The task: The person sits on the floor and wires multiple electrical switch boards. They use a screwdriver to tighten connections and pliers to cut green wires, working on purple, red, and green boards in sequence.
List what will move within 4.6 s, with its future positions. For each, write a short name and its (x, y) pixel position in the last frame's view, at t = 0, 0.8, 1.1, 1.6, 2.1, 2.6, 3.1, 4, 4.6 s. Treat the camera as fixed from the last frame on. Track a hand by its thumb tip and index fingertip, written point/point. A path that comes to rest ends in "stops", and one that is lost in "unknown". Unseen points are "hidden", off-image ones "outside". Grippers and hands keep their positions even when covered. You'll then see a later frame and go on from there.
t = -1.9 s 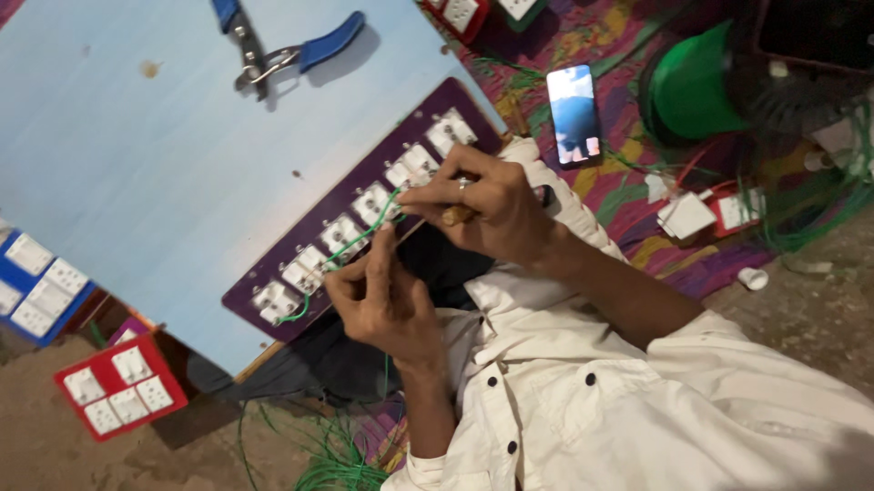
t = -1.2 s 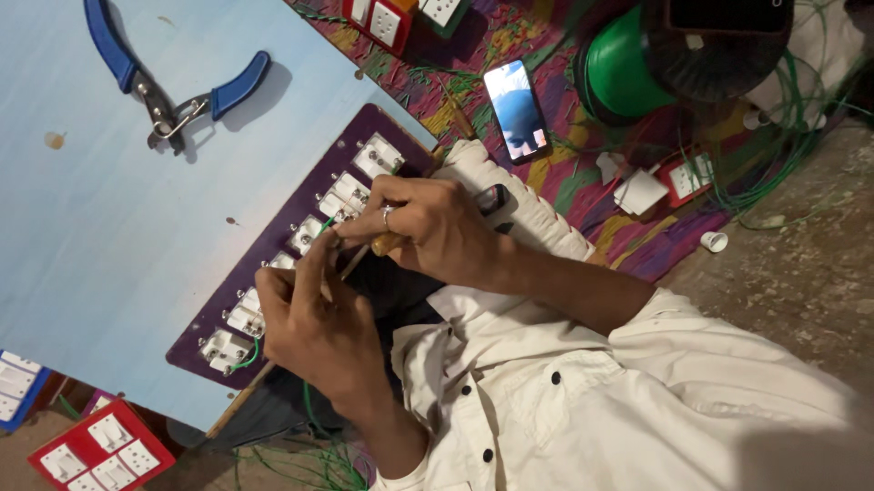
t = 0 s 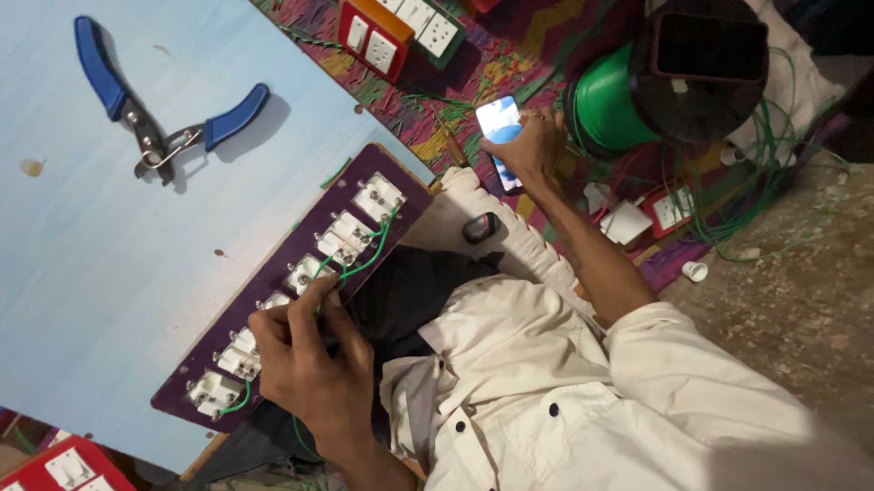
right hand: (485, 141)/(518, 121) (516, 154)/(526, 139) (517, 163)/(527, 140) (523, 155)/(529, 141) (523, 153)/(528, 135) (449, 294)/(435, 267) (521, 135)/(538, 117) (531, 166)/(540, 151) (519, 167)/(540, 150)

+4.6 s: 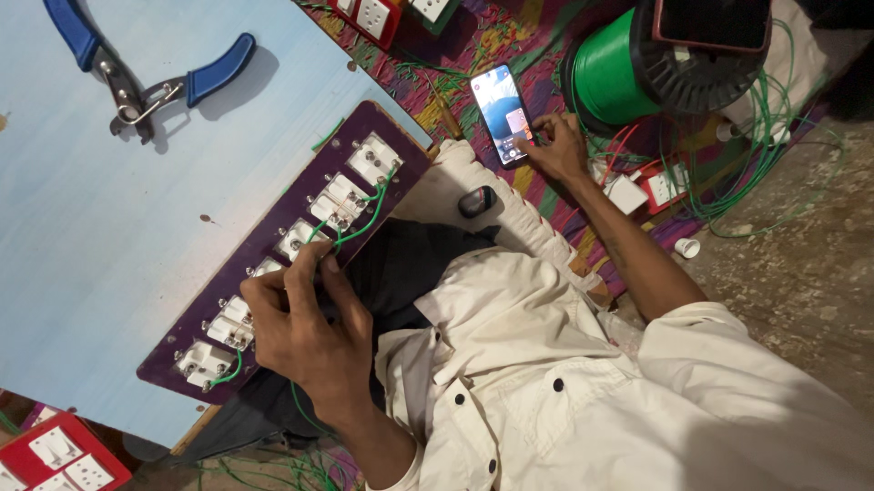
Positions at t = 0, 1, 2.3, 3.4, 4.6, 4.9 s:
yellow-handled screwdriver: hidden (389, 244) hidden hidden (250, 235) (250, 235)
long purple switch board: (284, 254) (297, 256) (286, 260) (267, 271) (299, 261) (294, 265)
long green wire: (295, 401) (293, 406) (311, 407) (303, 434) (289, 440) (285, 439)
left hand: (326, 255)/(319, 245) (351, 255)/(336, 242) (339, 274)/(319, 258) (360, 280)/(334, 287) (321, 294)/(301, 292) (319, 308)/(300, 296)
right hand: (514, 142)/(536, 125) (424, 270)/(415, 227) (340, 329)/(298, 339) (356, 306)/(307, 324) unknown

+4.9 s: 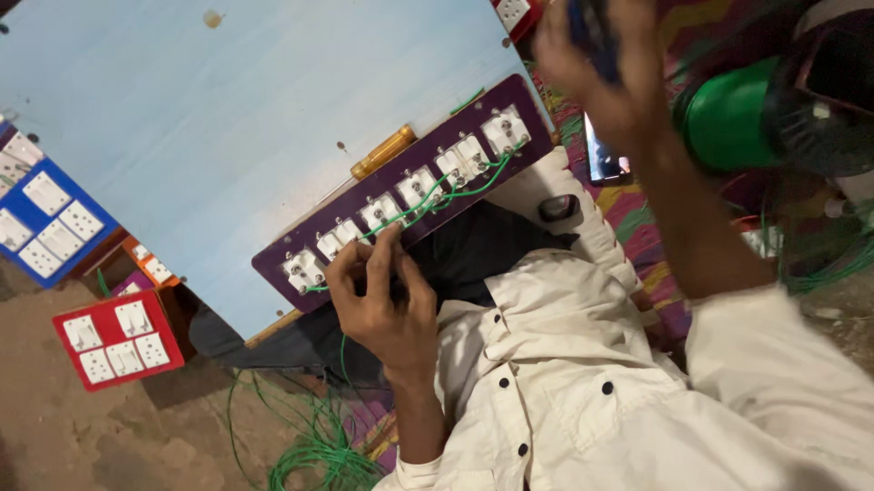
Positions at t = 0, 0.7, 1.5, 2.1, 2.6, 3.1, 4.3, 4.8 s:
blue-handled wire cutter pliers: hidden (432, 271) (472, 302) (481, 233) (489, 223) (496, 222) (327, 23) (327, 23)
yellow-handled screwdriver: (378, 154) (378, 154) (378, 154) (378, 154) (378, 154) (378, 154) hidden (502, 223)
long green wire: (341, 357) (328, 381) (355, 293) (370, 354) (383, 236) (382, 332) (344, 264) (367, 356)
left hand: (398, 248)/(389, 230) (385, 267)/(374, 264) (389, 254)/(369, 270) (404, 223)/(385, 271) (445, 240)/(409, 223) (437, 213)/(385, 237) (396, 221)/(370, 218) (414, 214)/(392, 229)

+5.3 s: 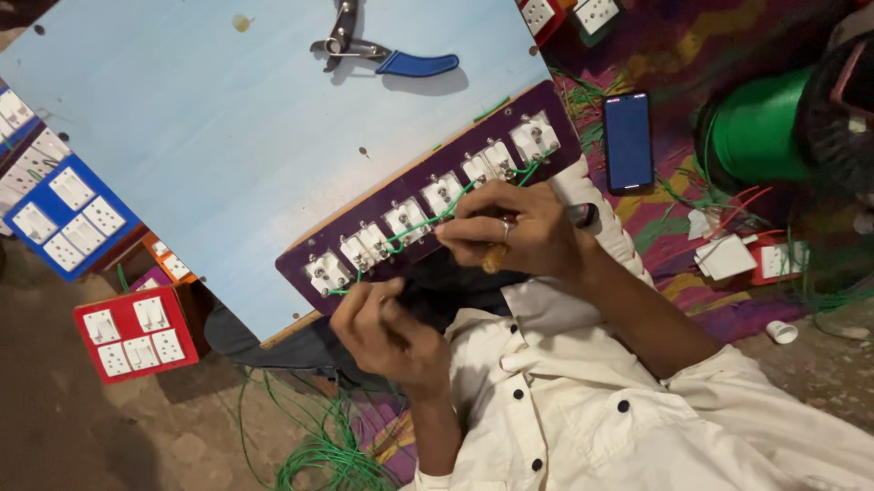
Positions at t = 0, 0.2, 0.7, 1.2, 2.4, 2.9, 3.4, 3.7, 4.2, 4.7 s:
yellow-handled screwdriver: (496, 254) (490, 255) (475, 254) (479, 255) hidden (462, 263) (450, 269) (443, 274) (439, 264) (425, 276)
long purple switch board: (427, 200) (427, 200) (418, 202) (415, 202) (428, 200) (431, 211) (423, 210) (426, 213) (419, 210) (333, 286)
long green wire: (391, 391) (387, 389) (373, 381) (367, 371) (364, 359) (363, 359) (349, 350) (350, 347) (345, 346) (289, 390)
left hand: (381, 301)/(389, 287) (397, 277)/(387, 267) (400, 275)/(397, 256) (410, 280)/(403, 247) (423, 241)/(395, 231) (428, 245)/(399, 234) (429, 242)/(422, 219) (435, 246)/(427, 217) (439, 242)/(426, 228) (433, 267)/(400, 283)
right hand: (449, 237)/(444, 227) (448, 240)/(442, 231) (448, 240)/(427, 226) (432, 232)/(429, 215) (432, 267)/(443, 270) (420, 283)/(424, 294) (439, 303)/(400, 319) (432, 306)/(411, 308) (425, 296)/(404, 294) (435, 283)/(401, 268)

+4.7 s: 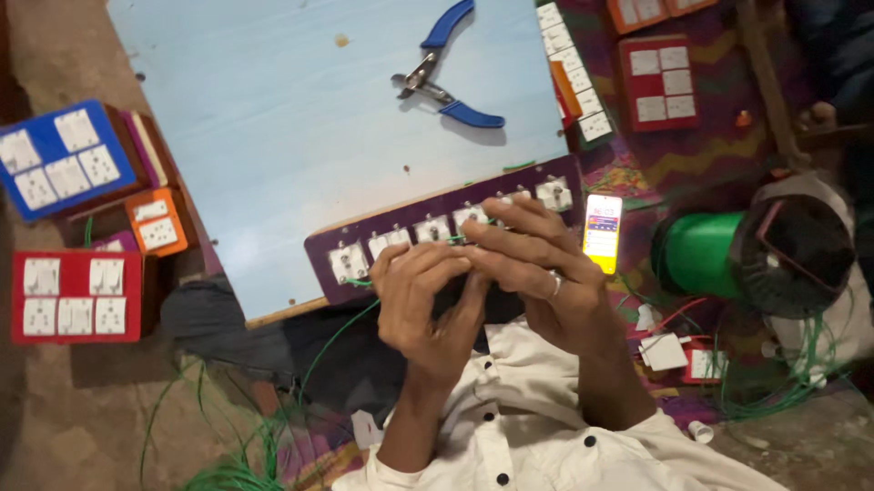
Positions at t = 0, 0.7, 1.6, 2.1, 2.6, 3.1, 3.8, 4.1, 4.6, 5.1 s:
blue-handled wire cutter pliers: (430, 82) (430, 82) (483, 33) (450, 308) (407, 309) (424, 333) (861, 240) (544, 265) (510, 270) (521, 273)
yellow-handled screwdriver: (507, 246) (500, 250) (417, 198) stops
long green wire: (335, 336) (326, 328) (277, 385) (286, 382) (287, 405) (300, 408) (333, 386) (327, 382) (358, 377) (367, 357)
left hand: (486, 260)/(463, 262) (465, 237)/(468, 225) (371, 283)/(357, 268) (367, 286)/(357, 271) (362, 303)/(353, 296) (397, 350)/(368, 375) (398, 264)/(379, 263) (422, 272)/(398, 275) (465, 259)/(442, 266) (511, 281)/(455, 276)
right hand: (489, 271)/(474, 246) (500, 251)/(517, 225) (488, 56)/outside (460, 323)/(432, 316) (399, 337)/(399, 305) (427, 353)/(417, 324) (679, 223)/(734, 159) (523, 268)/(540, 218) (497, 285)/(509, 227) (520, 289)/(526, 252)

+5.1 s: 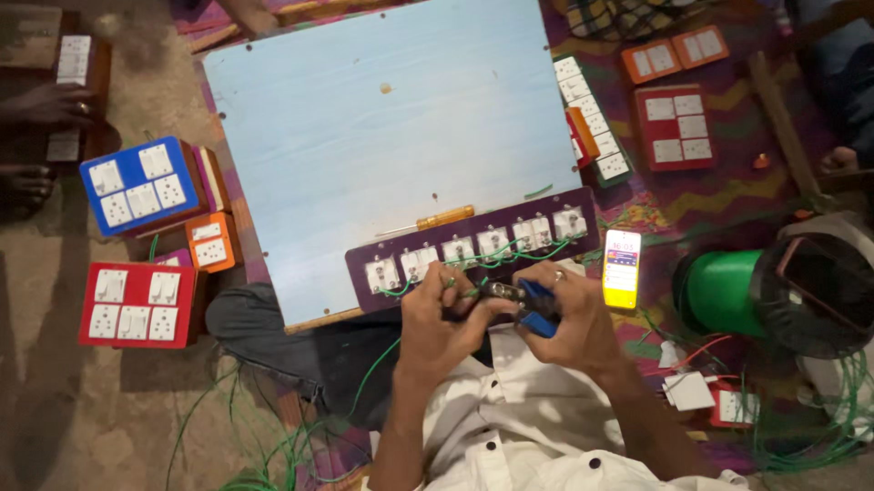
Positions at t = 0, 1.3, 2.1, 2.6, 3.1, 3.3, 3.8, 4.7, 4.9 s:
blue-handled wire cutter pliers: (519, 297) (406, 146) stops
yellow-handled screwdriver: (437, 220) (430, 196) (453, 299) (443, 306) (432, 291) (433, 291) (432, 291) (424, 285) (414, 292)
long green wire: (373, 368) (323, 394) (314, 404) (328, 407) (329, 405) (329, 406) (321, 402) (342, 384) (341, 381)
left hand: (508, 303)/(457, 297) (400, 283)/(376, 297) (344, 332)/(353, 329) (373, 308)/(368, 290) (375, 310)/(375, 291) (376, 313)/(376, 292) (376, 301)/(377, 282) (412, 286)/(399, 271) (408, 288)/(399, 275)
right hand: (519, 314)/(524, 278) (439, 203)/(461, 142) (409, 291)/(411, 278) (412, 291)/(410, 278) (406, 281)/(403, 270) (405, 280)/(402, 268) (408, 287)/(404, 273) (430, 288)/(435, 270) (416, 286)/(409, 279)

